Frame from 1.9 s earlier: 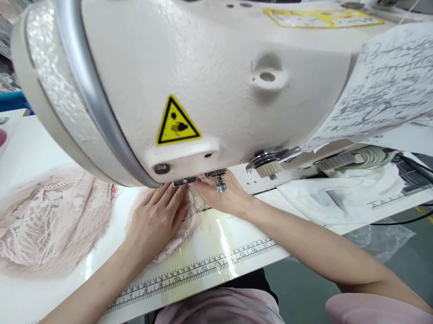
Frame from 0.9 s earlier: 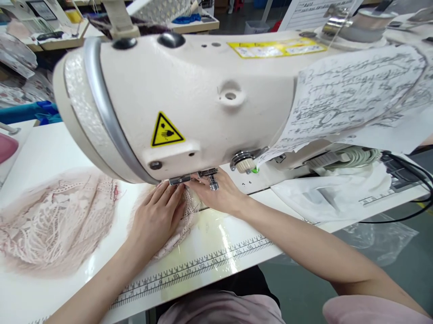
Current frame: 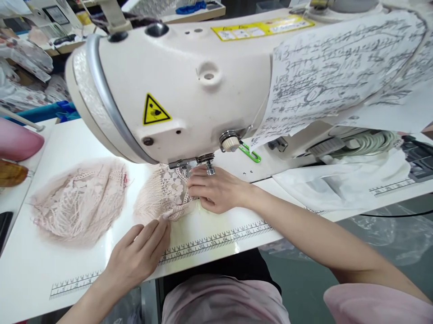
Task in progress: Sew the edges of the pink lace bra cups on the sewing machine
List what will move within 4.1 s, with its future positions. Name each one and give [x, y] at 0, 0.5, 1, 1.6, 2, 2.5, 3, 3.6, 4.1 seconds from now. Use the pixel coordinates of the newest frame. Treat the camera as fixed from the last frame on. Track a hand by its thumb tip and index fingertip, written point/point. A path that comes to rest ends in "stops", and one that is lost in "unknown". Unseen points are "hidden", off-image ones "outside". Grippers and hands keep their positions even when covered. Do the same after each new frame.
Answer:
pink lace bra cup: [164, 194] [167, 191] [168, 185] [168, 186] [170, 182] [176, 192] [177, 192] [178, 187] [168, 179]
left hand: [160, 234]/[171, 228] [154, 217]/[158, 213] [180, 201]/[176, 207] [172, 205]/[179, 208] [175, 198]/[177, 195] [176, 197]/[179, 176] [178, 195]/[181, 175] [181, 193]/[182, 172] [181, 195]/[189, 186]
right hand: [199, 194]/[194, 197] [193, 199]/[194, 197] [190, 205]/[191, 196] [196, 196]/[186, 195] [190, 196]/[189, 199] [190, 194]/[186, 198] [191, 190]/[189, 196] [195, 182]/[190, 188] [193, 181]/[189, 186]

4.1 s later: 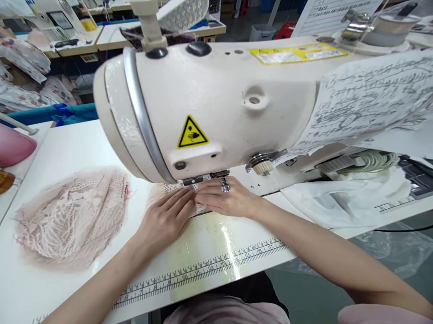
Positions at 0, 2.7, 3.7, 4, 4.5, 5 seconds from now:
left hand: [190, 210]/[198, 200] [182, 204]/[190, 197] [171, 207]/[183, 204] [179, 208]/[191, 191] [177, 205]/[190, 190] [179, 206]/[188, 189]
right hand: [202, 196]/[197, 200] [204, 187]/[193, 188] [193, 202]/[189, 204] [195, 200]/[191, 207] [193, 205]/[185, 209] [193, 201]/[189, 205]

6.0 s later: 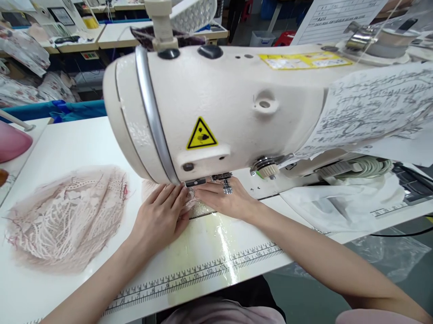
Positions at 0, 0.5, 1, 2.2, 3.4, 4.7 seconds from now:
pink lace bra cup: [173, 193] [170, 192] [168, 192] [166, 190] [160, 188] [155, 187]
left hand: [188, 208]/[189, 188] [187, 209]/[195, 195] [177, 208]/[190, 193] [183, 206]/[189, 189] [187, 205]/[193, 190] [185, 202]/[187, 189]
right hand: [202, 192]/[199, 193] [205, 190]/[197, 190] [199, 194]/[191, 195] [202, 193]/[192, 197] [202, 189]/[193, 187] [193, 202]/[188, 187]

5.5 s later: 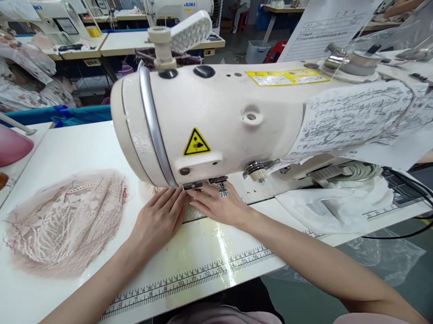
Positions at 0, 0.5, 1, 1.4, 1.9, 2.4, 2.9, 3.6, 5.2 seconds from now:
pink lace bra cup: [66, 223] [66, 223] [66, 223] [66, 223] [66, 223] [66, 223] [67, 227] [189, 246] [183, 229]
left hand: [185, 206]/[188, 192] [185, 206]/[188, 192] [186, 205]/[190, 190] [185, 205]/[187, 188] [186, 205]/[182, 184] [172, 206]/[169, 185] [116, 226]/[117, 229] [198, 221]/[200, 205] [188, 206]/[193, 187]
right hand: [193, 201]/[190, 189] [193, 203]/[188, 191] [193, 199]/[189, 188] [193, 198]/[188, 185] [197, 189]/[198, 185] [198, 188]/[199, 185] [199, 188]/[198, 186] [212, 194]/[206, 204] unknown

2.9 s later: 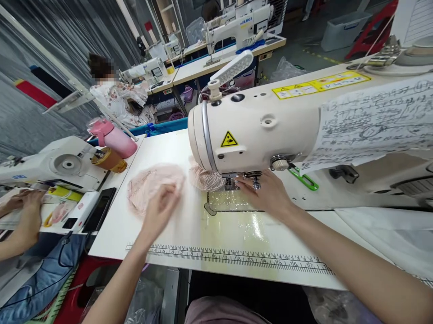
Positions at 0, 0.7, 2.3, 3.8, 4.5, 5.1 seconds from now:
pink lace bra cup: [156, 189] [225, 226] [221, 213] [223, 199] [216, 198] [216, 198]
left hand: [179, 194]/[178, 197] [233, 207]/[237, 195] [227, 196]/[233, 181] [223, 197]/[232, 190] [207, 199]/[227, 187] [208, 197]/[227, 185]
right hand: [238, 181]/[237, 181] [249, 188]/[243, 196] unknown

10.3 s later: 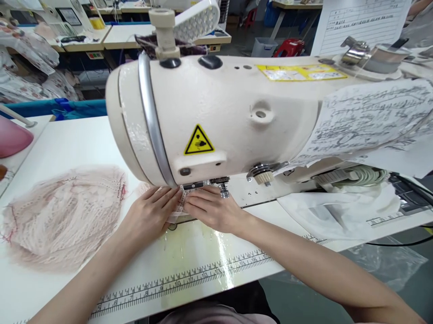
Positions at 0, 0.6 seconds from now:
right hand: [193, 203]/[189, 208] [200, 196]/[196, 200]

